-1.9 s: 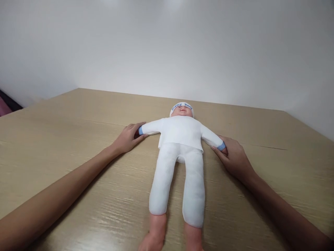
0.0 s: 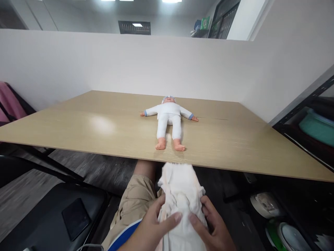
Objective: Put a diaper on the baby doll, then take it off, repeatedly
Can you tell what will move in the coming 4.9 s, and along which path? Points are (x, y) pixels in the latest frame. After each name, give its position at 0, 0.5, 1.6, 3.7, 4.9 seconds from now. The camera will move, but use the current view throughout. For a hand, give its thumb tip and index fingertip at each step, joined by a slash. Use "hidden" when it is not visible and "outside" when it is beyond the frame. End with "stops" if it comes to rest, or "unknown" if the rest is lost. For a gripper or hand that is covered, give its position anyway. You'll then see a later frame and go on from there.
baby doll in white outfit: (170, 116) (170, 116) (170, 116) (166, 108) (166, 110)
white disposable diaper: (181, 206) (169, 189) (168, 173) (168, 140) (168, 139)
left hand: (180, 209)/(179, 194) (162, 178)/(162, 181) (156, 137)/(178, 135) (171, 119)/(175, 112) (157, 139)/(158, 135)
right hand: (190, 207)/(189, 198) (172, 185)/(176, 184) (163, 163)/(160, 150) (173, 122)/(173, 113) (175, 139)/(170, 133)

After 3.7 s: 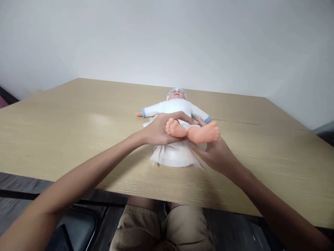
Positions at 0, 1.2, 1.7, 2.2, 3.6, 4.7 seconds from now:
white disposable diaper: (175, 150) (175, 147) (177, 123) (177, 129) (177, 134) (172, 132)
left hand: (187, 137)/(194, 125) (161, 160)/(162, 153) (167, 104)/(165, 108) (168, 111)/(167, 116) (194, 130)/(192, 119) (152, 129)/(145, 129)
right hand: (189, 139)/(188, 122) (189, 161)/(181, 151) (190, 110)/(188, 115) (187, 114)/(186, 121) (195, 116)/(201, 124) (167, 118)/(165, 118)

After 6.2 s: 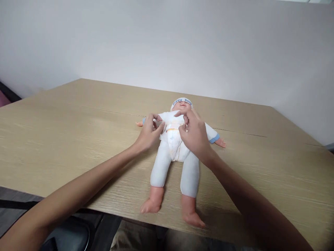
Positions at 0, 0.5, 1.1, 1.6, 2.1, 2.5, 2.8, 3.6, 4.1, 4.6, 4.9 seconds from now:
baby doll in white outfit: (178, 135) (178, 135) (178, 135) (178, 135) (178, 135) (178, 135) (178, 135) (178, 135) (180, 132) (195, 143) outside
white disposable diaper: (175, 144) (179, 143) (179, 143) (179, 144) (178, 145) (178, 145) (178, 144) (179, 144) (180, 144) (200, 157) outside
left hand: (165, 122)/(161, 121) (173, 160)/(163, 165) (174, 156)/(166, 157) (171, 156)/(166, 156) (171, 153)/(162, 144) (173, 152)/(171, 149) (171, 148)/(171, 147) (168, 148)/(168, 146) (159, 126)/(156, 116) (164, 131)/(154, 124) outside
right hand: (187, 127)/(176, 117) (188, 164)/(189, 166) (182, 163)/(182, 161) (183, 162)/(186, 157) (188, 157)/(194, 155) (186, 159)/(187, 160) (186, 155)/(187, 157) (192, 165)/(191, 153) (204, 133)/(211, 121) (207, 132)/(206, 125) (261, 215)/(237, 180)

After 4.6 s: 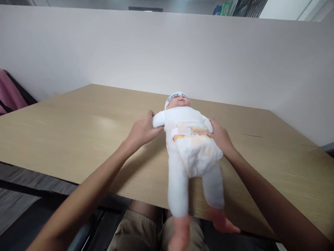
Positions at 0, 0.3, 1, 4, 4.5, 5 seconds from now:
baby doll in white outfit: (190, 138) outside outside outside outside outside
white disposable diaper: (196, 151) outside outside hidden outside outside
left hand: (163, 126)/(155, 121) outside/(140, 220) outside outside outside outside
right hand: (203, 129)/(202, 123) (238, 187)/(220, 162) outside/(190, 249) unknown

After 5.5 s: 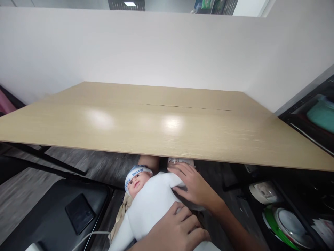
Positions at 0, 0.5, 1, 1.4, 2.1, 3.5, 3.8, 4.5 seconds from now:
baby doll in white outfit: (164, 215) (160, 222) (164, 229) (194, 192) (188, 171) (176, 111) (176, 111) (172, 106)
left hand: (205, 239)/(208, 232) outside (137, 230)/(137, 205) (159, 169)/(158, 156) (143, 153)/(148, 143) (153, 106)/(149, 100) (152, 106)/(150, 102) (152, 129)/(151, 127)
right hand: (176, 186)/(168, 171) (165, 188)/(161, 184) (173, 192)/(167, 182) (212, 159)/(210, 156) (210, 151)/(212, 145) unknown

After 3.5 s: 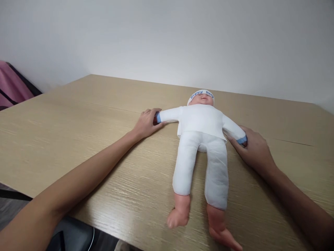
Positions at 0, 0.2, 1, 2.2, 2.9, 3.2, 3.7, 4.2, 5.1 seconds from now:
baby doll in white outfit: (202, 134) (202, 133) (205, 144) (205, 144) (205, 144) (205, 144) (205, 144) (205, 144) (223, 128)
white disposable diaper: hidden hidden hidden hidden outside hidden outside outside (190, 222)
left hand: (166, 122)/(162, 110) (165, 121)/(163, 113) outside unknown

